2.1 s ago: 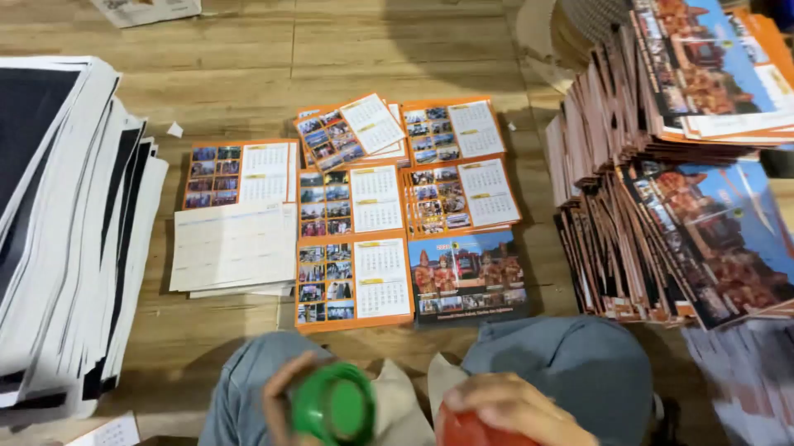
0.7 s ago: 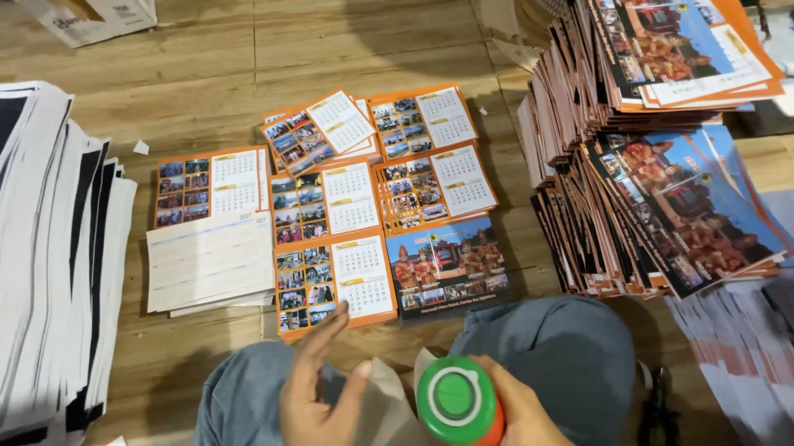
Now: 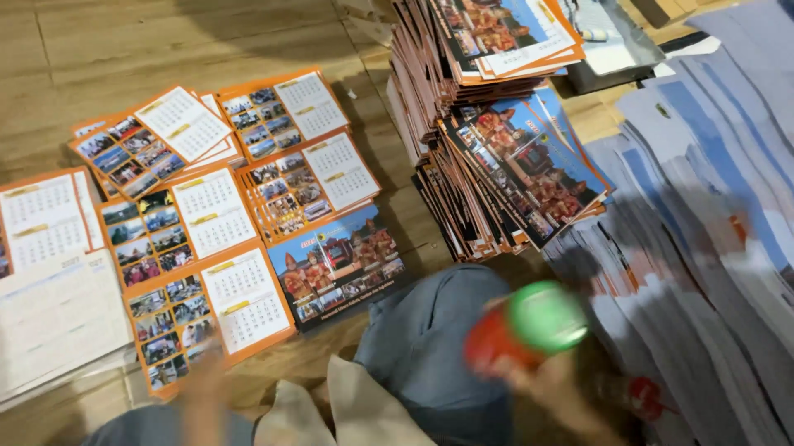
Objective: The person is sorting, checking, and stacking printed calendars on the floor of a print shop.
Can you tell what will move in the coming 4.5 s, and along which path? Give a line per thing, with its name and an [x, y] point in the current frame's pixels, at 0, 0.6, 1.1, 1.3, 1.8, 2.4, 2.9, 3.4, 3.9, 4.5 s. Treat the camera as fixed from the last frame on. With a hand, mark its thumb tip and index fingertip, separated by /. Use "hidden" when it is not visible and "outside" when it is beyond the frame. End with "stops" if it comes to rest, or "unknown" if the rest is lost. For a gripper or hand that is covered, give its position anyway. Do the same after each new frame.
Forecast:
red plastic bottle: [502, 341] [571, 283] [557, 283] [570, 290] hidden hidden hidden hidden hidden hidden
green bottle cap: [547, 317] [603, 274] [595, 274] [594, 283] hidden hidden hidden hidden hidden hidden
calendar set with blue cover: [337, 264] [337, 264] [337, 264] [337, 264] [340, 267] [341, 264] [317, 195] [308, 182] stops
left hand: [235, 342]/[222, 336] [165, 410]/[124, 386] [315, 326]/[317, 309] [311, 318]/[321, 310] [320, 335]/[319, 317] [329, 318]/[321, 306] [262, 191]/[254, 182] [273, 248]/[279, 237] [293, 201]/[292, 197] [247, 172]/[258, 152]
right hand: [496, 364]/[504, 308] [558, 272]/[609, 281] [530, 301]/[526, 302] [514, 274]/[510, 274] [306, 248]/[296, 240] [314, 236]/[305, 220] [341, 209]/[332, 205] [337, 195]/[314, 179] [313, 220]/[309, 203] [322, 222]/[313, 206]

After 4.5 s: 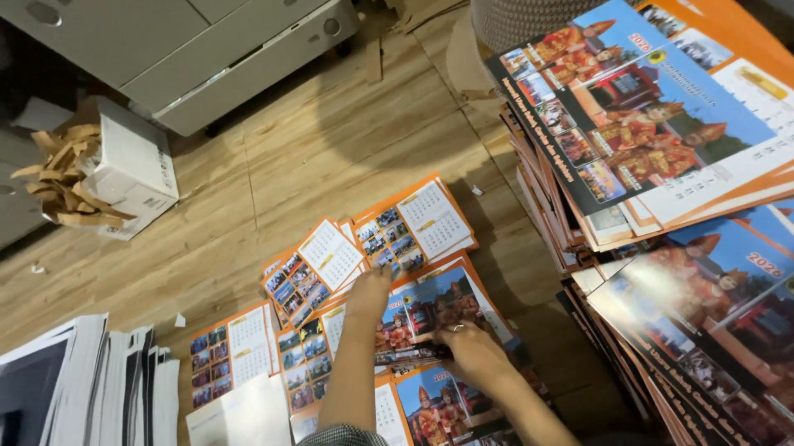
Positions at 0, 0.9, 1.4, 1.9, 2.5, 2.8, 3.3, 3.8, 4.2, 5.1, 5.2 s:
calendar set with blue cover: [428, 317] [386, 302] [360, 433] [370, 437] [362, 445] [376, 430] [322, 330] [348, 342] [341, 352] [484, 294] [513, 287]
left hand: [375, 293]/[384, 270] outside outside outside outside outside/[264, 440] [335, 404]/[322, 376] [311, 409]/[319, 394] [309, 410]/[317, 403] [306, 320]/[310, 304] [300, 323]/[307, 316]
right hand: [443, 363]/[433, 339] [426, 362]/[416, 334] outside/[377, 443] outside outside outside/[387, 441] [355, 366]/[334, 353] [363, 372]/[350, 358] [352, 394]/[353, 360] [479, 339]/[495, 324] [496, 345]/[504, 344]

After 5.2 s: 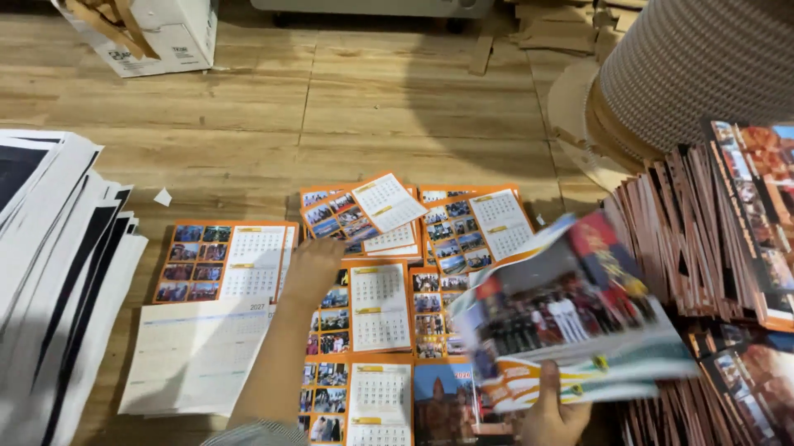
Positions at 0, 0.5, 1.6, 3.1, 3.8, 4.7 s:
calendar set with blue cover: [571, 320] [438, 356] [431, 359] [398, 416] [425, 356] [376, 438]
white year planner sheet: [196, 358] [196, 358] [196, 358] [196, 358] [291, 396] hidden
left hand: [329, 262]/[340, 258] [397, 381]/[398, 376] [275, 302]/[253, 294] outside/[318, 441] [310, 444]/[309, 440] outside/[281, 445]
right hand: [553, 366]/[552, 368] [428, 408]/[430, 367] [440, 412]/[430, 372] outside/[388, 425] [454, 429]/[451, 395] outside

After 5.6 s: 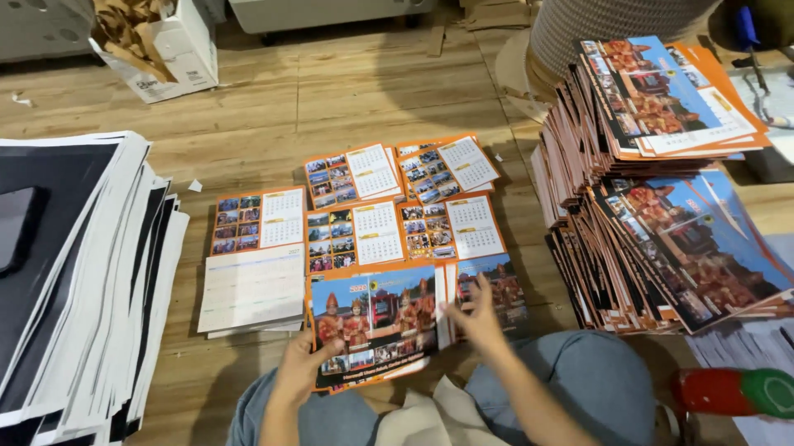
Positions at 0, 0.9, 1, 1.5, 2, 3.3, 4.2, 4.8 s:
calendar set with blue cover: [375, 325] [403, 318] [400, 317] [443, 273] [697, 254] [678, 243] hidden hidden
calendar set with blue cover: [488, 295] [488, 295] [488, 295] [488, 295] [488, 295] [448, 211] [526, 171] [471, 187]
left hand: [346, 342]/[344, 337] [364, 323]/[339, 303] [371, 321]/[345, 301] [376, 329]/[350, 310] [427, 348]/[439, 319] [411, 269]/[417, 246] [414, 194]/[418, 165] [449, 211]/[449, 209]
right hand: [439, 307]/[472, 276] [453, 312]/[460, 290] [450, 315]/[458, 289] [504, 293]/[514, 268] [703, 314]/[747, 309] [469, 240]/[450, 222] [526, 193]/[535, 190] [472, 228]/[471, 206]

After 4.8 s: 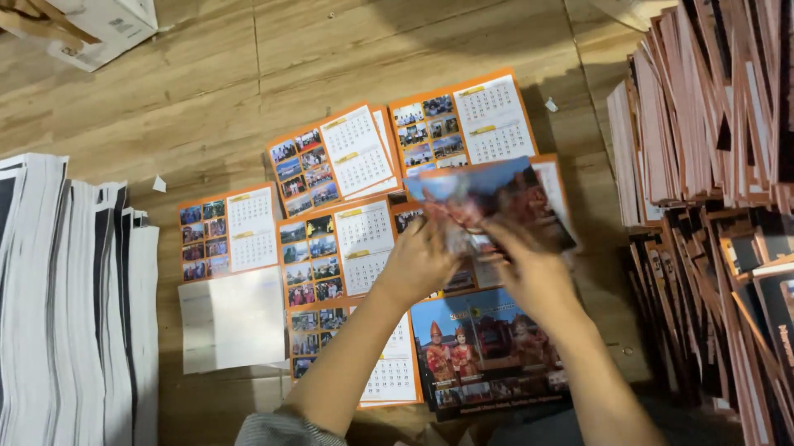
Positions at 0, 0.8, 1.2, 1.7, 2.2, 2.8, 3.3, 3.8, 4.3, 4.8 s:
calendar set with blue cover: [490, 211] [353, 315] [352, 363] [437, 232] [371, 261] [385, 312] [395, 320] [391, 270] [374, 334] [375, 330]
left hand: [457, 246]/[457, 242] [326, 422]/[331, 376] [282, 384]/[247, 376] [334, 308]/[329, 289] [366, 351]/[367, 350] [368, 327]/[364, 337] [324, 214]/[317, 196] [199, 236]/[196, 238] [347, 381]/[353, 380] [265, 268]/[242, 257]
right hand: [493, 267]/[493, 234] [409, 356]/[369, 328] [374, 393]/[363, 366] [459, 263]/[467, 266] [430, 307]/[418, 295] [389, 359]/[387, 342] [396, 350]/[380, 335] [417, 321]/[396, 293] [386, 369]/[376, 351] [398, 361]/[373, 345]

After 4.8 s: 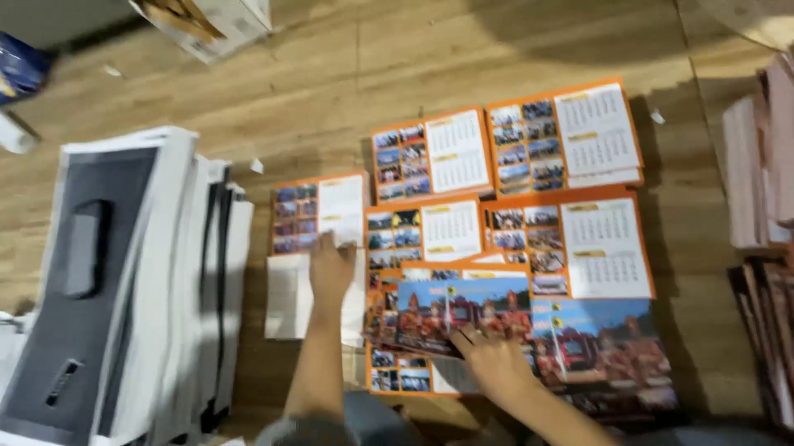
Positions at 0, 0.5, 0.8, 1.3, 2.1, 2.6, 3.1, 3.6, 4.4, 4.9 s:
calendar set with blue cover: [459, 316] [462, 317] [466, 317] [460, 318] [456, 295] [446, 343] [451, 365] [456, 355] [440, 328] [430, 379]
white year planner sheet: [298, 297] [298, 297] [298, 297] [298, 297] [298, 297] [298, 297] [298, 297] [313, 305] [402, 383] hidden
left hand: [353, 246]/[333, 233] [366, 247]/[334, 232] [371, 250]/[340, 232] [353, 247]/[354, 245] [347, 267]/[346, 271] [458, 410]/[453, 410] [408, 405]/[413, 397] [333, 349]/[330, 323] [431, 416]/[436, 414] [354, 363]/[351, 363]
right hand: [477, 350]/[453, 330] [495, 353]/[462, 336] [495, 352]/[464, 337] [476, 358]/[459, 337] [488, 333]/[484, 311] [474, 366]/[446, 348] [442, 417]/[448, 386] [452, 408]/[446, 370] [471, 376]/[462, 360] [467, 422]/[420, 400]

